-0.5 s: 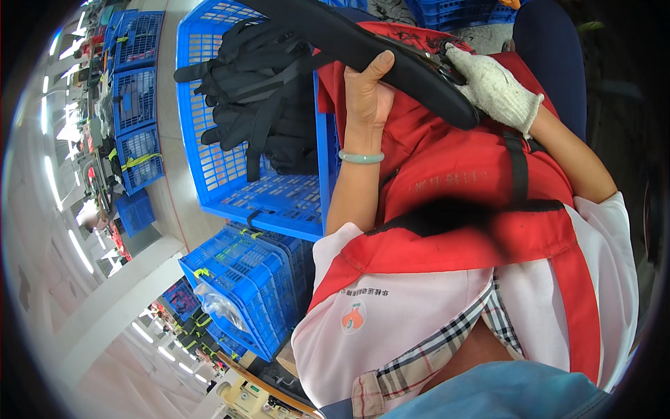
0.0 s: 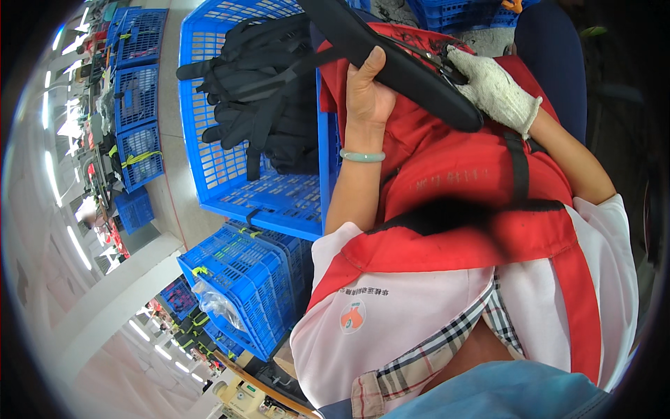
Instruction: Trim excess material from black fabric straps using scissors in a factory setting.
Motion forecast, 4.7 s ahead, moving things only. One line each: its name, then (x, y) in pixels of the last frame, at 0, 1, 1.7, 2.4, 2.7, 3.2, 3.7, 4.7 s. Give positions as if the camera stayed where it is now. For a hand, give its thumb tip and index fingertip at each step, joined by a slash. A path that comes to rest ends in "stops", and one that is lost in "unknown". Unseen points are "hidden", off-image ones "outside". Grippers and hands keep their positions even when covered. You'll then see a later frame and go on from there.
black padded fabric strap: (361, 44) (325, 61) (342, 79) (356, 55) (353, 46) (359, 54) (376, 60) (380, 57)
metal scissors with black handles: (440, 65) (437, 124) (456, 29) (421, 42) (423, 44) (422, 49) (422, 46) (427, 50)
left hand: (377, 53)/(375, 40) (319, 79)/(315, 67) (339, 72)/(344, 54) (339, 43)/(328, 30) (361, 44)/(342, 25) (368, 48)/(350, 31) (368, 52)/(357, 36) (371, 47)/(362, 33)
right hand: (446, 83)/(446, 59) (454, 137)/(439, 111) (456, 69)/(454, 64) (449, 60)/(427, 37) (454, 62)/(428, 33) (445, 71)/(429, 35) (433, 65)/(429, 40) (437, 75)/(435, 44)

